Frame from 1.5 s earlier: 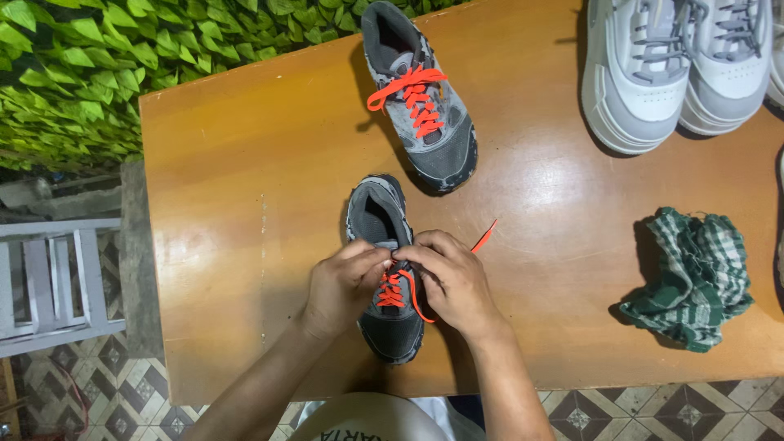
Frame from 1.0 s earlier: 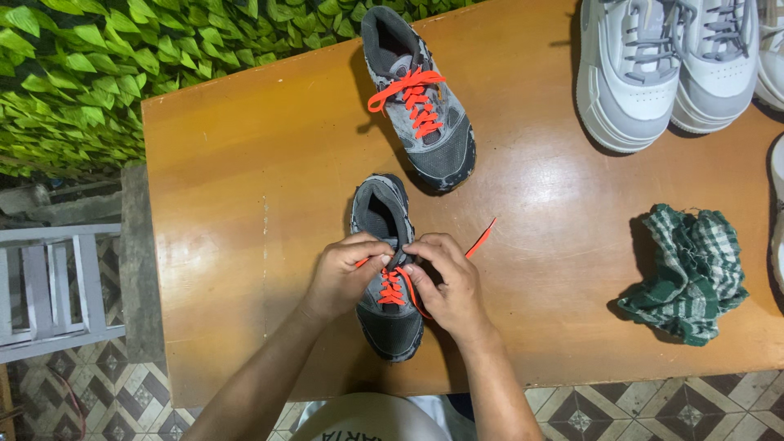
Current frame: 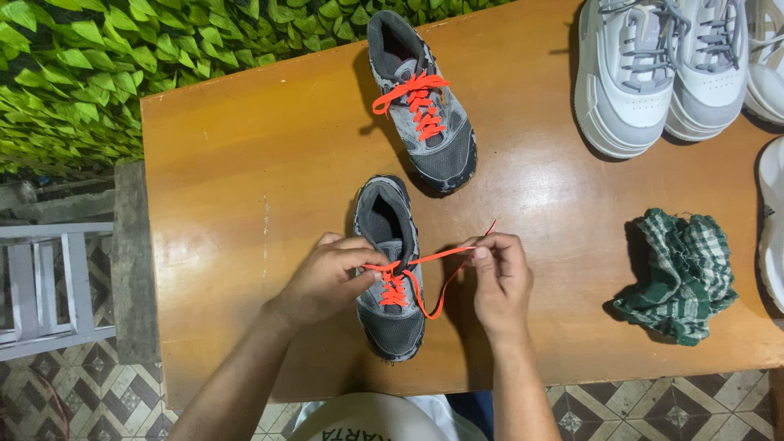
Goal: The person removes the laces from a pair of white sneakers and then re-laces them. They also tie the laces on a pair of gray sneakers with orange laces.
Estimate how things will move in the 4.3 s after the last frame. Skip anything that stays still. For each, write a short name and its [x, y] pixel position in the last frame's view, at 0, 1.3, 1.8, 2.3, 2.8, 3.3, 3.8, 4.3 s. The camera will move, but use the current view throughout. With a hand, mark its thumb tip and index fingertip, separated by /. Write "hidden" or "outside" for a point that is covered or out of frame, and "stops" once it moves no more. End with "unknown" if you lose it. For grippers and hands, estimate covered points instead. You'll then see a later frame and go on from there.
left hand: [376, 279]/[385, 267] [377, 276]/[383, 271] [375, 276]/[390, 265] [384, 255]/[395, 223] [388, 304]/[388, 310] [368, 330]/[360, 330] [304, 259]/[304, 269] [312, 268]/[314, 269]
right hand: [480, 248]/[479, 248] [490, 245]/[501, 239] [444, 268]/[452, 263] [406, 289]/[425, 274] [370, 337]/[382, 332] [394, 309]/[395, 298] [448, 281]/[448, 277] [474, 304]/[466, 301]

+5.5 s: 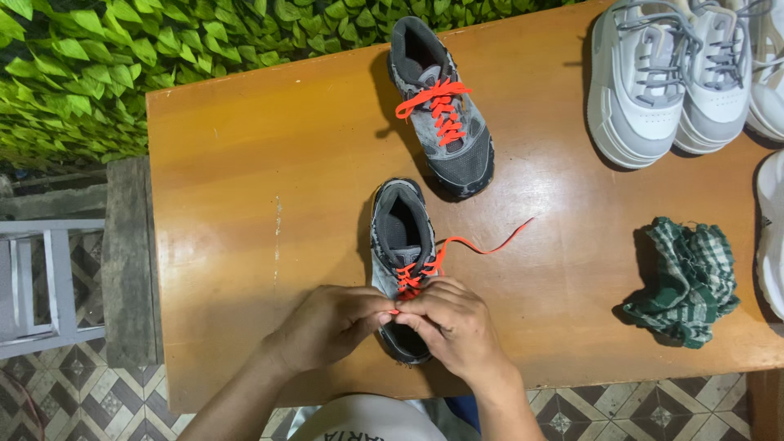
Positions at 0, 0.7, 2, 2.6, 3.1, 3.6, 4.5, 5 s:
left hand: [388, 315]/[393, 310] [379, 264]/[384, 254] [344, 264]/[343, 262] [270, 240]/[267, 238] [368, 269]/[363, 262] [318, 260]/[312, 261] [397, 271]/[405, 230] [388, 245]/[389, 230]
right hand: [395, 317]/[403, 306] [409, 268]/[405, 258] [428, 281]/[435, 270] [425, 273]/[430, 270] [412, 282]/[414, 255] [416, 282]/[419, 254] [427, 274]/[419, 240] [406, 300]/[417, 231]

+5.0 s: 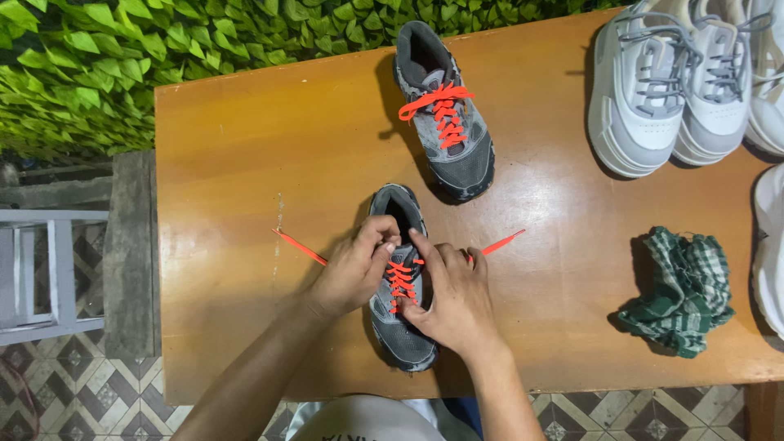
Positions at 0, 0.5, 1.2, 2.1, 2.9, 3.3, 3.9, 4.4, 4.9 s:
left hand: [389, 247]/[390, 232] [387, 270]/[390, 245] [349, 291]/[353, 283] [354, 365]/[351, 359] [396, 350]/[404, 343] [380, 343]/[374, 335] [388, 318]/[397, 306] [387, 309]/[386, 296] [366, 296]/[358, 291]
right hand: [405, 303]/[418, 234] [408, 305]/[416, 244] [444, 281]/[447, 274] [413, 327]/[418, 321] [411, 335]/[390, 330] [404, 338]/[399, 337] [385, 339]/[397, 332] [391, 340]/[406, 337] [392, 336]/[401, 337]

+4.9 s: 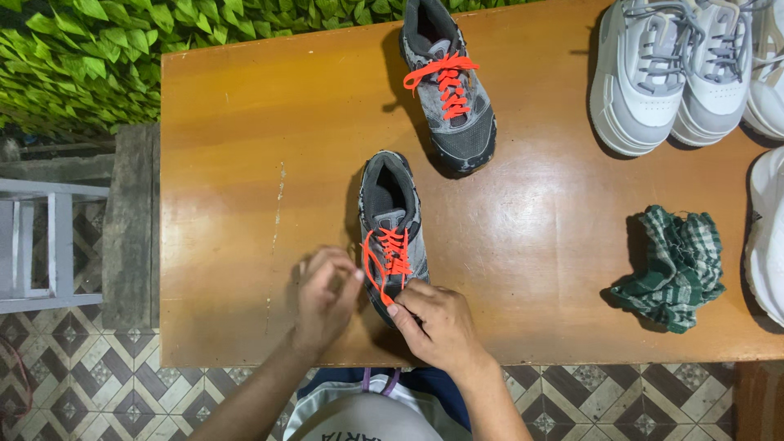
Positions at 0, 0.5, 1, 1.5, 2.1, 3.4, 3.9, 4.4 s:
left hand: [365, 270]/[357, 264] [378, 297]/[384, 282] [321, 276]/[314, 250] [295, 232]/[299, 224] [374, 243]/[371, 240] [362, 250]/[365, 235] [358, 251]/[354, 246] [363, 282]/[366, 266]
right hand: [391, 307]/[399, 308] [391, 304]/[400, 312] [418, 279]/[413, 268] [475, 236]/[475, 231] [449, 232]/[450, 227] [389, 245]/[386, 228] [393, 245]/[397, 237] [396, 246]/[397, 236]

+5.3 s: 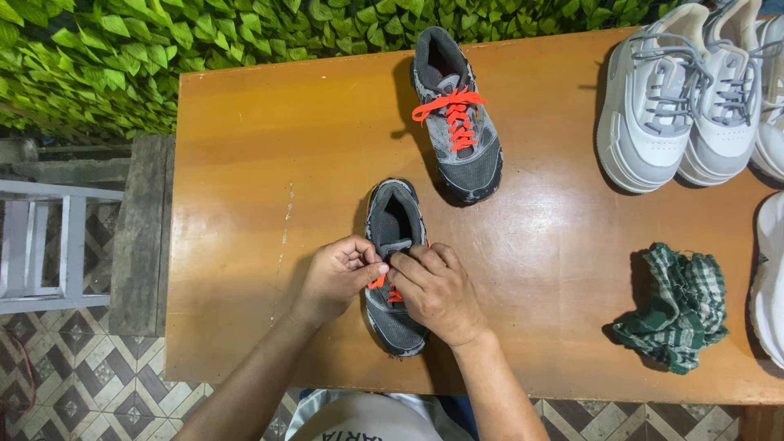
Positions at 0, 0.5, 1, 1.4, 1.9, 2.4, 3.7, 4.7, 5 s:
gray sneaker with orange laces: [394, 267] [394, 267] [394, 267] [394, 267] [394, 267] [394, 267] [399, 269] [371, 176] [374, 151]
gray sneaker with orange laces: [457, 118] [457, 118] [457, 118] [457, 118] [457, 118] [457, 118] [457, 118] [458, 123] [440, 147]
orange shoelace: [387, 282] [390, 278] [388, 270] [392, 269] [393, 268] [394, 268] [190, 129] stops
left hand: [385, 266]/[380, 261] [384, 274]/[393, 277] [366, 272]/[373, 256] [372, 262]/[374, 256] [373, 264]/[375, 256] [363, 256]/[362, 246] [376, 292]/[361, 265] [397, 262]/[376, 219] [363, 219]/[341, 196]
right hand: [397, 277]/[390, 269] [403, 275]/[391, 258] [395, 271]/[401, 263] [402, 267]/[407, 260] [405, 267]/[413, 262] [423, 264]/[424, 258] [428, 302]/[443, 277] [466, 189]/[496, 164] [445, 216]/[483, 193]

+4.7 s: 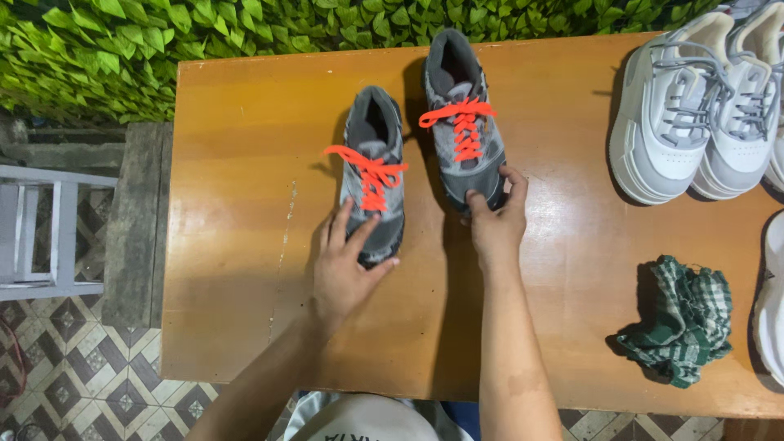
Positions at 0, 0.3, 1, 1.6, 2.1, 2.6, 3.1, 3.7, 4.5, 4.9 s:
gray sneaker with orange laces: [372, 175] [378, 150] [278, 141] [211, 137] [197, 134] stops
gray sneaker with orange laces: [463, 126] [445, 149] [331, 141] [249, 127] [253, 137] stops
white sneaker with gray laces: [665, 110] [665, 110] [665, 110] [665, 110] [665, 110] [665, 110] [665, 110] [665, 110] [617, 148] [557, 220]
white sneaker with gray laces: [741, 110] [741, 110] [741, 110] [741, 110] [741, 110] [741, 110] [741, 110] [741, 110] [671, 144] [623, 217]
left hand: [395, 264]/[376, 219] [363, 218]/[342, 194] [274, 210]/[265, 184] [208, 197]/[208, 178] [264, 218]/[252, 207] [467, 264]/[473, 247] [534, 255]/[533, 215] [591, 243]/[560, 166] [595, 232]/[559, 158] [545, 297]/[503, 224]
right hand: [468, 193]/[500, 168] [445, 219]/[485, 197] [348, 212]/[380, 194] [269, 196]/[309, 181] [334, 222]/[371, 196] [527, 258]/[559, 238] [603, 271]/[670, 254] [658, 236]/[717, 222] [613, 224]/[687, 188] [572, 291]/[642, 256]

